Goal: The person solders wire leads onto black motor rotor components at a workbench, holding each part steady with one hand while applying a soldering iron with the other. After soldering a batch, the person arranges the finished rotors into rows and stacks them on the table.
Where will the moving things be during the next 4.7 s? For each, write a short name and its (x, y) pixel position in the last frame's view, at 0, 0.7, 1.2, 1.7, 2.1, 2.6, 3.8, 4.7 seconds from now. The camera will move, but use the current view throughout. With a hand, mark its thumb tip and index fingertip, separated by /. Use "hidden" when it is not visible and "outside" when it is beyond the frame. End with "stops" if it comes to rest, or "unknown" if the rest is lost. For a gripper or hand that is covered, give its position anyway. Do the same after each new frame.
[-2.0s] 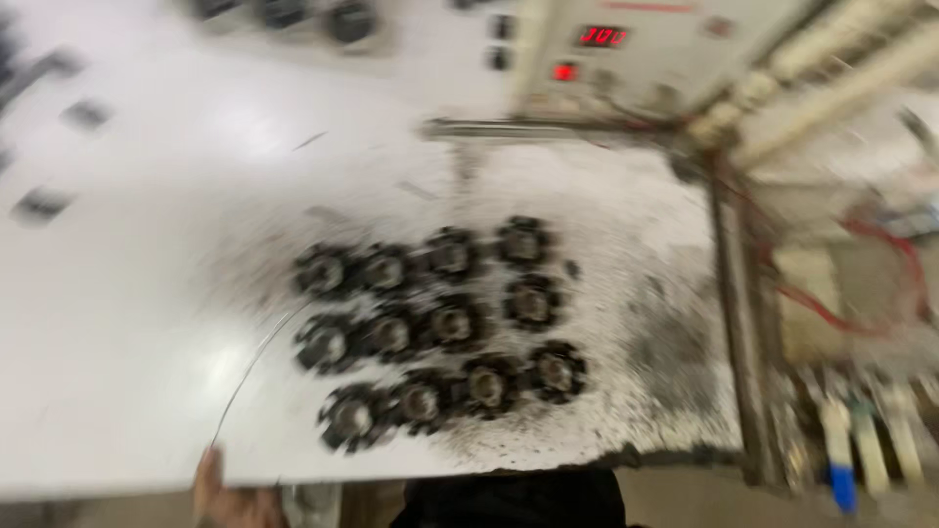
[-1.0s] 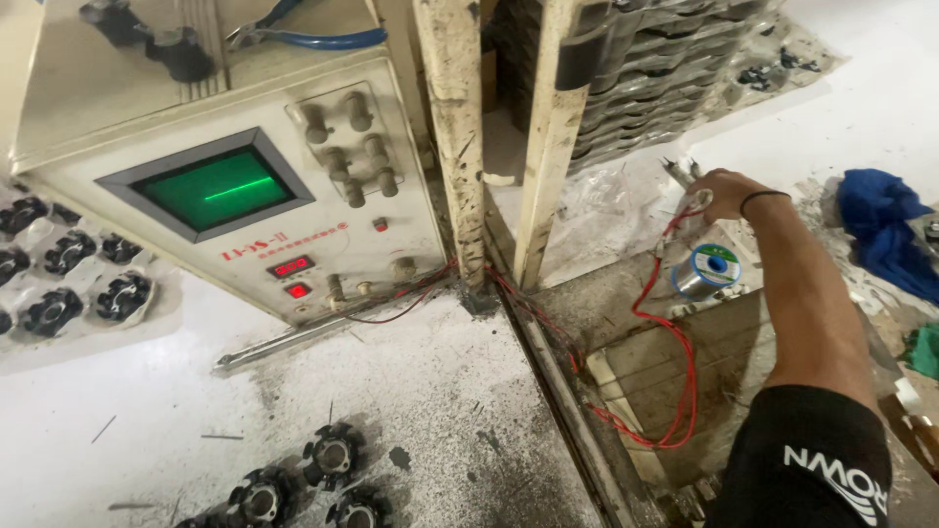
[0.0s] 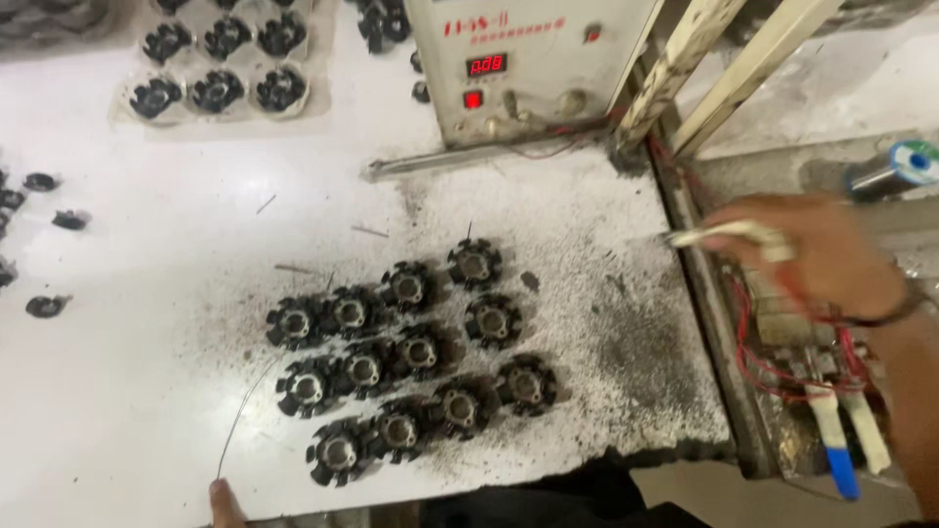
white test probe with red leads: (734, 235) (560, 243) (511, 243) (536, 303) (543, 337) (568, 378) (460, 325) (413, 269)
thin solder wire: (244, 403) (244, 403) (244, 403) (244, 403) (211, 393) (168, 379) (163, 391) (159, 387)
left hand: (229, 445)/(169, 459) (225, 478)/(160, 516) (233, 486)/(174, 513) (211, 478)/(145, 520) (207, 454)/(175, 456) (168, 435)/(139, 437) (169, 448)/(163, 447) (172, 432)/(168, 436)
right hand: (707, 242)/(689, 234) (543, 256)/(542, 244) (494, 247)/(494, 238) (524, 312)/(521, 302) (521, 343)/(518, 329) (545, 381)/(543, 369) (446, 336)/(444, 328) (394, 281)/(394, 269)

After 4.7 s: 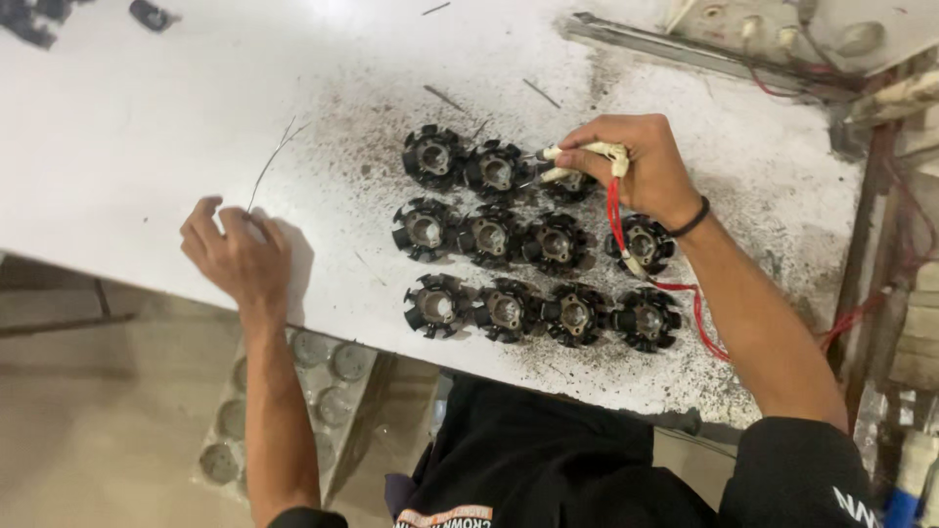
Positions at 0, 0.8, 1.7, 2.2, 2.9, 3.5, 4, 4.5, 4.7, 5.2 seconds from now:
white test probe with red leads: (587, 155) (543, 236) (542, 312) (520, 305) (489, 251) (464, 209) (470, 184) (468, 145) (476, 154) hidden
thin solder wire: (268, 161) (267, 165) (269, 163) (258, 178) (263, 174) (263, 175) (265, 175) (265, 175) (264, 174) (253, 212)
left hand: (249, 217)/(244, 219) (250, 217)/(245, 218) (250, 220)/(246, 218) (261, 241)/(253, 238) (256, 244)/(251, 243) (257, 247)/(251, 246) (257, 247)/(253, 248) (252, 251)/(248, 251) (249, 253)/(243, 253) (364, 303)/(358, 300)
right hand: (561, 159)/(563, 147) (522, 234)/(520, 223) (524, 315)/(523, 304) (493, 315)/(490, 296) (457, 264)/(457, 255) (442, 216)/(443, 205) (450, 188)/(450, 181) (449, 148)/(452, 139) (468, 164)/(465, 150) (835, 138)/(836, 99)

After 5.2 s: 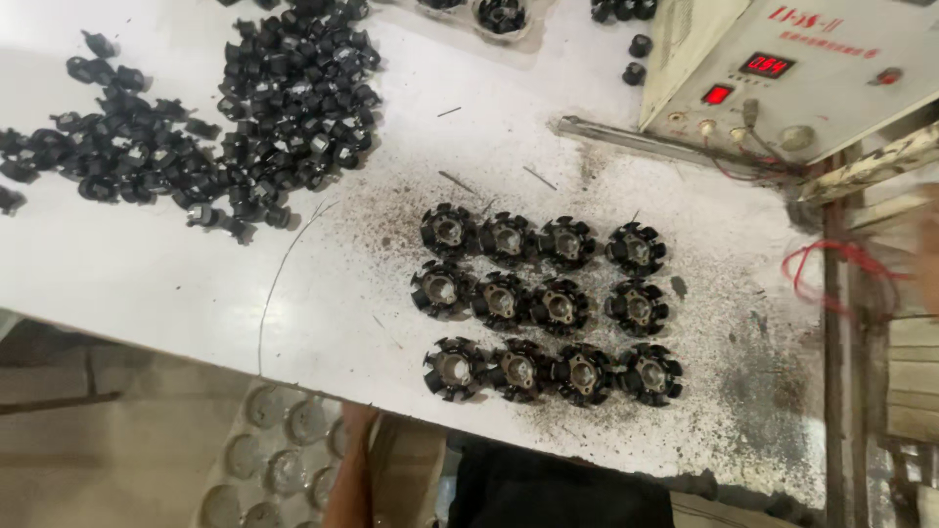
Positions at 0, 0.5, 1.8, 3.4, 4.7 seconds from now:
black round rotor: (449, 232) (450, 222) (460, 183) (474, 182) (474, 182)
black round rotor: (566, 243) (566, 243) hidden (500, 240) (443, 248)
black round rotor: (442, 289) (442, 289) (498, 239) (334, 111) (334, 111)
black round rotor: (502, 301) (502, 301) (502, 301) (322, 169) (298, 182)
black round rotor: (637, 308) (637, 308) (637, 308) (637, 308) (611, 281)
clear plastic tray: (279, 462) (208, 466) (293, 313) stops
left hand: (369, 373)/(362, 371) (372, 370)/(372, 373) (507, 270)/(497, 226) (346, 159)/(334, 165) (461, 361)/(463, 324)
right hand: (790, 216)/(784, 186) (448, 257)/(434, 218) (441, 213)/(422, 149) (492, 285)/(483, 225) (590, 314)/(599, 255)

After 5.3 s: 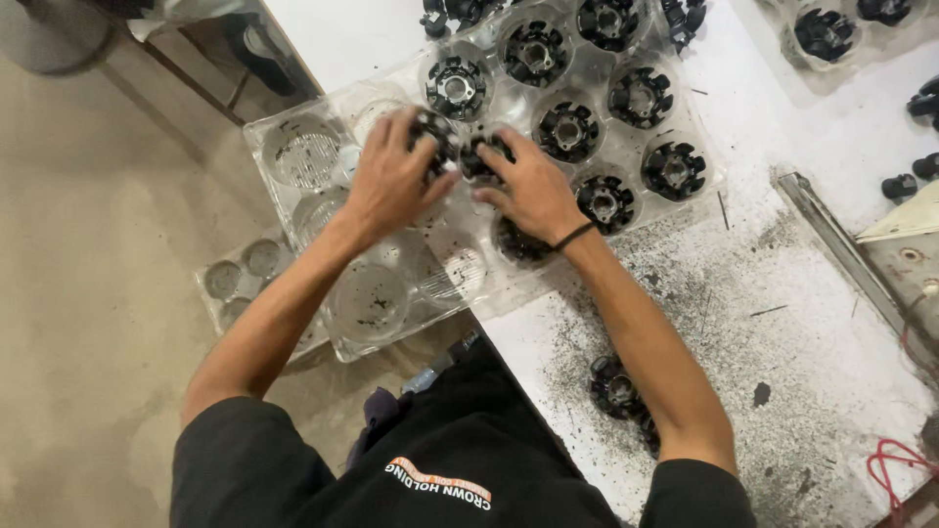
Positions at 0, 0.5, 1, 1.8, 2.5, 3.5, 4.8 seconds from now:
black round rotor: (673, 170) (673, 170) (673, 170) (673, 170) (912, 124) outside outside
black round rotor: (640, 97) (640, 97) (640, 97) (640, 97) (851, 44) outside outside
black round rotor: (603, 204) (603, 204) (603, 204) (603, 204) (784, 163) outside outside
black round rotor: (456, 88) (456, 88) (456, 88) (456, 88) (613, 17) outside outside
black round rotor: (607, 21) (607, 21) (607, 21) (607, 21) outside outside outside
black round rotor: (536, 54) (536, 54) (536, 54) (536, 54) (697, 26) outside outside
black round rotor: (566, 131) (566, 131) (566, 131) (566, 131) (728, 86) outside outside
black round rotor: (487, 154) (497, 164) (497, 164) (497, 164) (638, 88) outside outside
black round rotor: (521, 236) (521, 236) (521, 236) (521, 236) (670, 162) outside outside
black round rotor: (430, 142) (392, 116) (389, 125) (389, 125) outside outside hidden
black round rotor: (616, 387) (616, 387) (625, 354) (420, 200) (544, 41) outside hidden
black round rotor: (651, 430) (684, 429) (593, 370) (451, 277) (536, 152) outside hidden
clear plastic tray: (484, 169) (484, 169) (476, 172) (474, 160) (607, 50) outside outside
left hand: (456, 189)/(431, 157) (418, 134)/(383, 114) (289, 231)/(270, 208) (314, 251)/(299, 198) outside outside outside
right hand: (491, 205)/(488, 160) (645, 433)/(675, 382) (586, 374)/(611, 320) (630, 102)/(651, 99) (910, 23)/(925, 45) outside (582, 4)/outside

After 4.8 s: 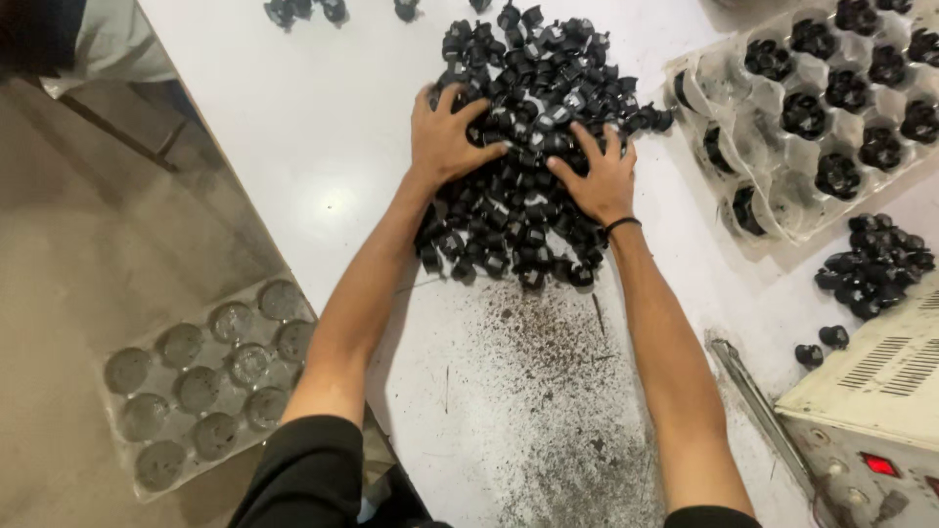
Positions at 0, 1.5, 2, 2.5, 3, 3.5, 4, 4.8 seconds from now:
heap of small black bobbins: (521, 154) outside outside outside stops
small black bobbin: hidden hidden hidden outside (615, 524) (650, 481) hidden hidden
small black bobbin: hidden hidden hidden outside outside (642, 502) (638, 494) hidden
small black bobbin: hidden hidden hidden outside outside outside outside (634, 509)
left hand: (526, 143)/(499, 84) (615, 442)/(629, 370) (753, 489)/(769, 455) (536, 411)/(578, 376) (598, 524)/(622, 513) (645, 480)/(667, 485) (623, 496)/(658, 503) (608, 510)/(656, 493)
right hand: (541, 156)/(570, 111) outside outside/(594, 511) outside outside (635, 508)/(646, 515) outside outside

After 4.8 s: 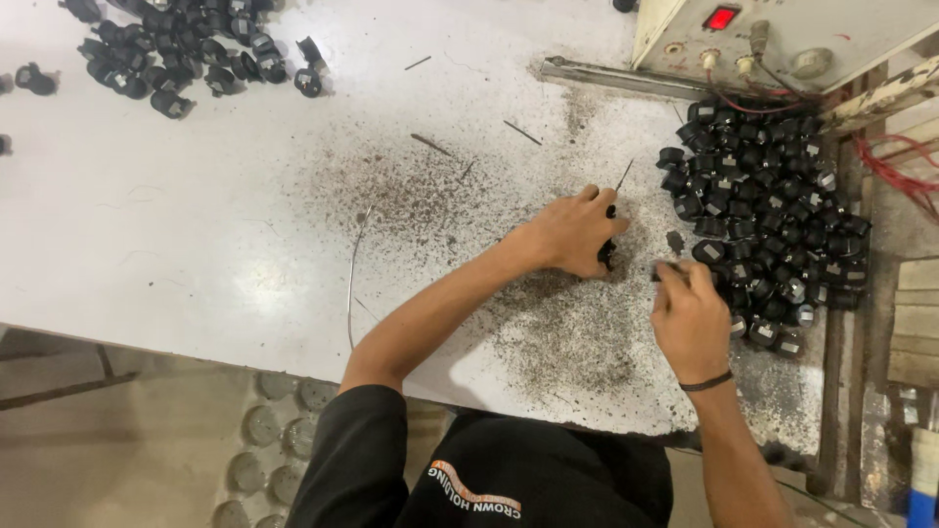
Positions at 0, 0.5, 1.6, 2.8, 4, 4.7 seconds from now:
small black bobbin: (665, 273) (610, 298) (588, 273) stops
left hand: (598, 274)/(622, 225) (584, 262)/(618, 221) (580, 295)/(622, 214) (566, 331)/(581, 316) (560, 353)/(575, 341) (587, 175)/(598, 161)
right hand: (658, 280)/(659, 256) (612, 300)/(618, 289) (686, 243)/(713, 230) (602, 369)/(602, 349) (686, 319)/(712, 311) (608, 187)/(612, 174)

